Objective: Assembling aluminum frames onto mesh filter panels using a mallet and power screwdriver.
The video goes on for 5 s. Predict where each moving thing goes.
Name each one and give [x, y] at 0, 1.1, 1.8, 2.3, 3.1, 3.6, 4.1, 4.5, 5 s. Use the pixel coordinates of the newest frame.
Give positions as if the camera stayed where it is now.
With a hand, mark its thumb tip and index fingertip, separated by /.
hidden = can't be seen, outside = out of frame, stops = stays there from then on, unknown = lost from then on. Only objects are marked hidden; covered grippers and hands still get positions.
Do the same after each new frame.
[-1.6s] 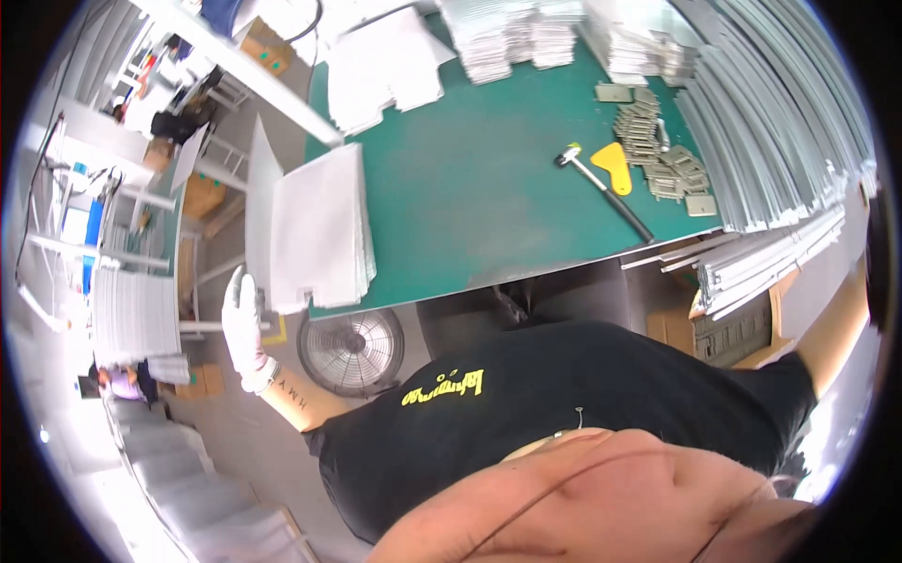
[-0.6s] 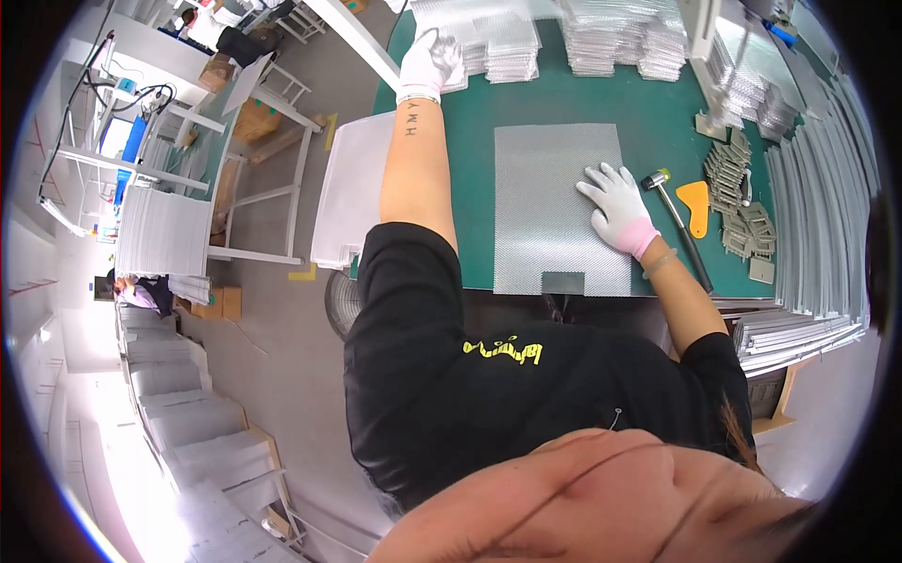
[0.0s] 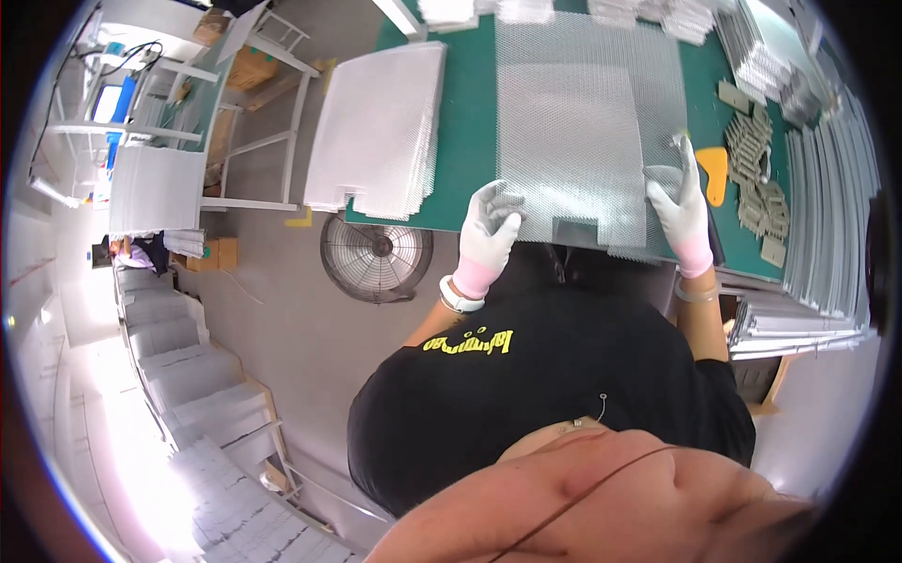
notched metal mesh sheet: [589, 134] [571, 154] [573, 148] [576, 148] [576, 148] [576, 148] [576, 148] hidden hidden
notched metal mesh sheet: hidden hidden hidden outside outside outside [548, 121] [566, 134] [563, 149]
left hand: [520, 212]/[499, 176] [520, 206]/[498, 184] [517, 207]/[520, 171] [529, 213]/[524, 176] [522, 200]/[510, 165] [513, 166]/[504, 120] [493, 173]/[481, 135] [538, 175]/[501, 126] [536, 182]/[507, 140]
right hand: [651, 182]/[678, 137] [622, 181]/[642, 144] [627, 178]/[639, 150] outside unknown

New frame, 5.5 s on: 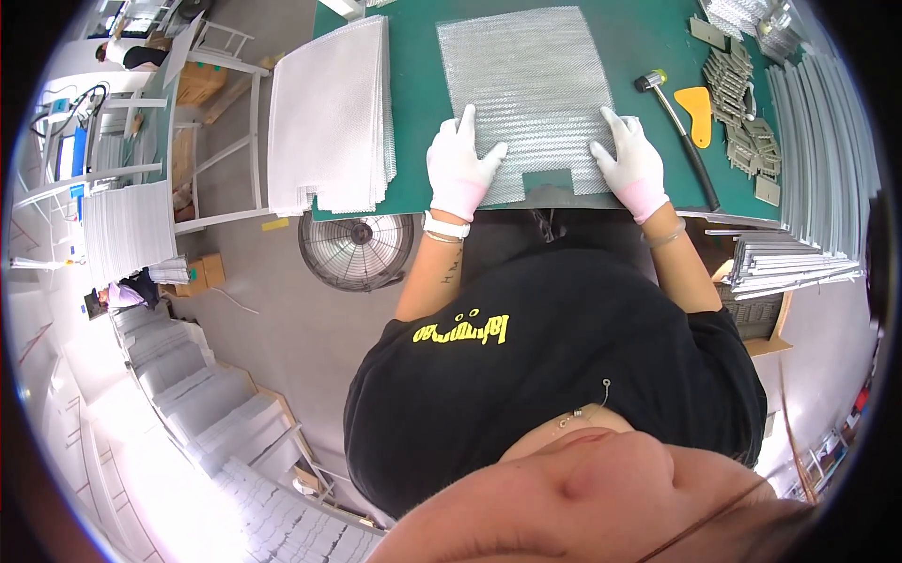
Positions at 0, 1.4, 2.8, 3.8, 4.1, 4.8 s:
notched metal mesh sheet: hidden outside [504, 81] [525, 103] [530, 97] [537, 94]
left hand: [504, 148]/[468, 108] [483, 192]/[454, 150] [457, 135]/[418, 99] [490, 157]/[447, 122] [482, 158]/[451, 109] [476, 151]/[448, 114]
right hand: [595, 144]/[605, 109] outside [623, 133]/[619, 94] [602, 161]/[606, 130] [619, 147]/[618, 123] outside

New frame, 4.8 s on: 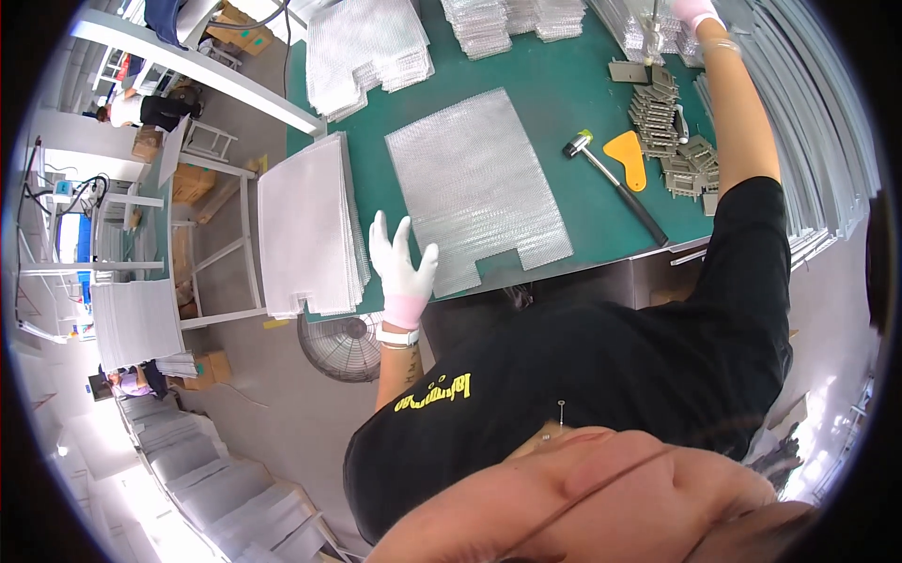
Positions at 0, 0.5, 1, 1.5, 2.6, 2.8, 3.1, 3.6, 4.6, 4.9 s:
notched metal mesh sheet: hidden [555, 84] [436, 216] [457, 209] [472, 238] [472, 238] [469, 232] [480, 226] stops
gray-green plastic latch: [627, 72] [627, 72] [627, 72] [627, 72] [613, 74] [634, 76] [536, 276] [524, 296] [519, 300] [516, 294]
left hand: [434, 249]/[404, 220] [499, 232]/[496, 204] [441, 252]/[381, 228] [465, 251]/[425, 220] [523, 353]/[525, 330] [519, 328]/[520, 312] [482, 293]/[498, 290] [490, 297]/[505, 296] [505, 298]/[518, 298] [499, 297]/[515, 291]
right hand: outside [558, 109]/[588, 55] [550, 224]/[551, 167] [546, 228]/[548, 190] [612, 67]/[606, 59] [638, 76]/[636, 72] [547, 292]/[538, 278] [531, 292]/[519, 292] [544, 277]/[542, 284] [546, 279]/[543, 281]

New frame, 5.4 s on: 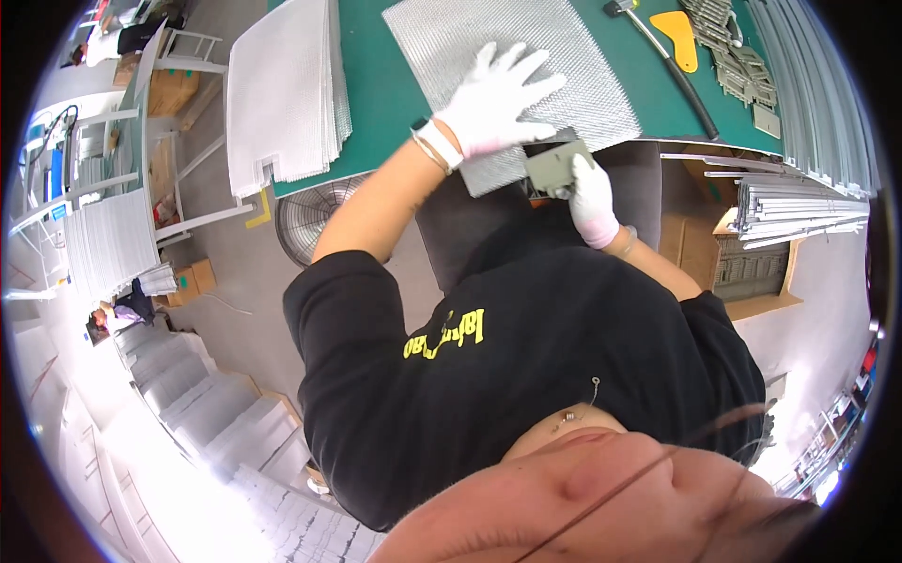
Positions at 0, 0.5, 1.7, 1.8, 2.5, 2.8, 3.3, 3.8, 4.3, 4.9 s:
notched metal mesh sheet: [510, 70] [525, 96] [525, 54] [536, 39] [520, 41] [520, 41] [510, 43] [506, 26] [508, 59] outside
gray-green plastic latch: [558, 167] [596, 176] [572, 138] [567, 108] [543, 106] [543, 106] [543, 106] [521, 89] [483, 131] [492, 44]
aluminum frame strip: hidden hidden hidden [729, 173] [533, 198] [578, 269] [548, 248] [549, 252] [576, 249] [597, 254]
left hand: [552, 132]/[567, 83] [584, 157]/[590, 110] [569, 157]/[573, 107] [552, 126]/[564, 88] [286, 169]/[330, 148] [302, 160]/[394, 150] [453, 72]/[400, 40] [478, 43]/[446, 11] [531, 161]/[548, 180] [564, 30]/[572, 31]
right hand: [576, 159]/[556, 163] [610, 157]/[595, 159] [629, 176]/[617, 152] [679, 164]/[672, 148] [737, 183]/[725, 174] [869, 277]/[868, 249] outside [572, 37]/[585, 31] [598, 157]/[602, 124] [620, 143]/[615, 108]

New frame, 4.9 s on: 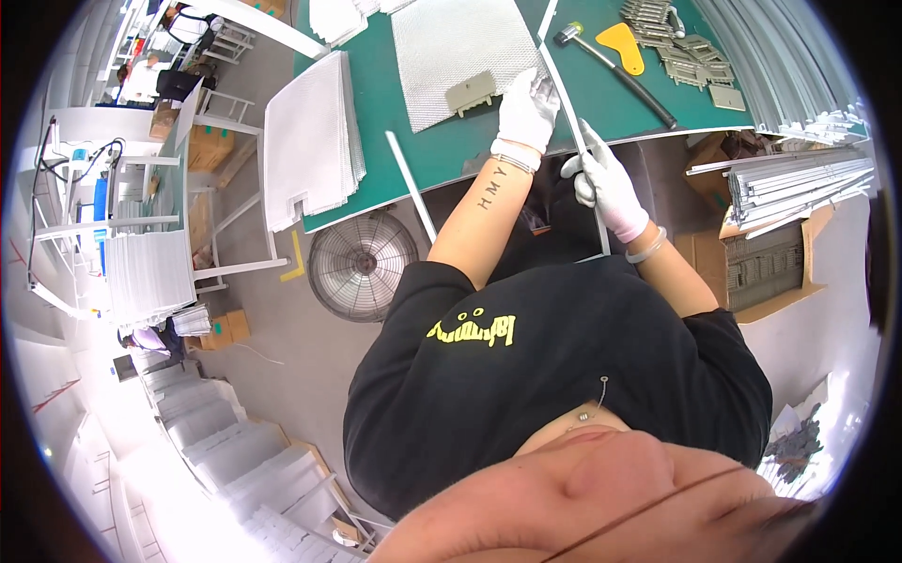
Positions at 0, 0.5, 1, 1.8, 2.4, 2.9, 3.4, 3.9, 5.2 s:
notched metal mesh sheet: [465, 53] [465, 52] [460, 53] [457, 71] [474, 30] [345, 0] outside [436, 4] [454, 45]
gray-green plastic latch: [471, 93] [469, 91] [468, 93] [484, 110] [513, 100] [445, 90] [452, 20] [476, 80] [471, 94]
aluminum frame strip: [586, 259] [608, 251] [607, 254] [627, 243] [627, 230] [519, 204] [484, 111] [477, 105] [472, 90]
left hand: [525, 68]/[533, 68] [530, 67]/[538, 64] [520, 64]/[530, 62] [396, 138]/[403, 122] [415, 134]/[388, 103] [322, 164]/[303, 142] [376, 60]/[366, 73] [357, 65]/[345, 60] [342, 78]/[329, 58]
right hand: [584, 151]/[579, 125] [590, 171]/[586, 139] [583, 175]/[580, 141] [542, 82]/[546, 81] [602, 88]/[581, 54] [551, 15]/outside outside outside outside

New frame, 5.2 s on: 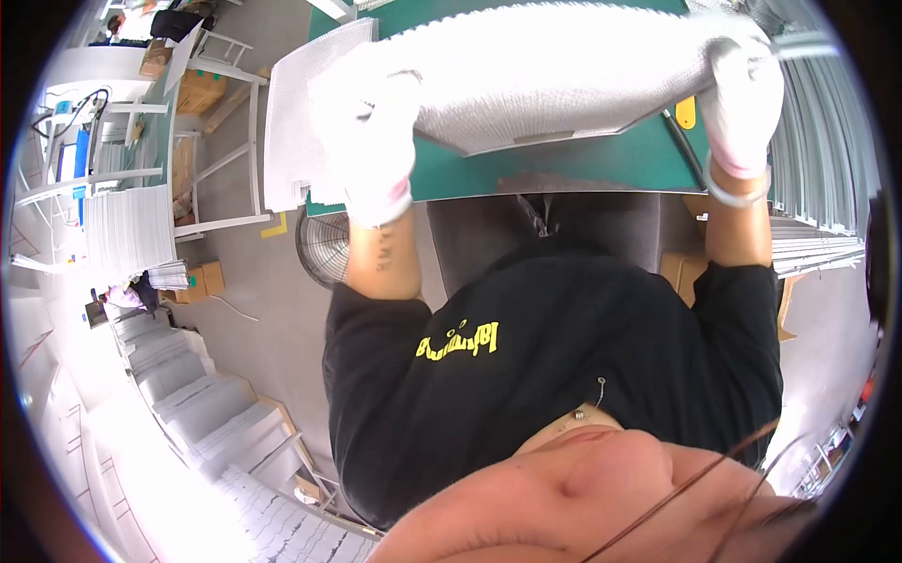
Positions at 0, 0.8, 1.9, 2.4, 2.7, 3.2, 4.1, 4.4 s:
notched metal mesh sheet: [547, 84] [575, 275] [555, 260] [562, 99] [560, 103] [547, 91] [516, 93] [513, 81]
gray-green plastic latch: [544, 138] hidden [535, 150] [540, 134] [543, 127] [541, 147] [516, 164] [518, 163]
aluminum frame strip: [552, 141] [628, 140] [539, 142] [545, 135] [551, 130] [544, 156] [513, 175] [517, 172]
left hand: [401, 85]/[389, 55] [596, 173]/[601, 140] [477, 189]/[487, 165] [425, 137]/[417, 93] [419, 108]/[404, 83] [417, 89]/[419, 72] [412, 37]/[331, 30] [389, 30]/[344, 10]
right hand: [724, 47]/[708, 32] [696, 313]/[719, 292] [693, 316]/[711, 291] [747, 112]/[714, 91] [736, 123]/[715, 83] [712, 70]/[704, 17] [607, 32]/outside [613, 20]/outside

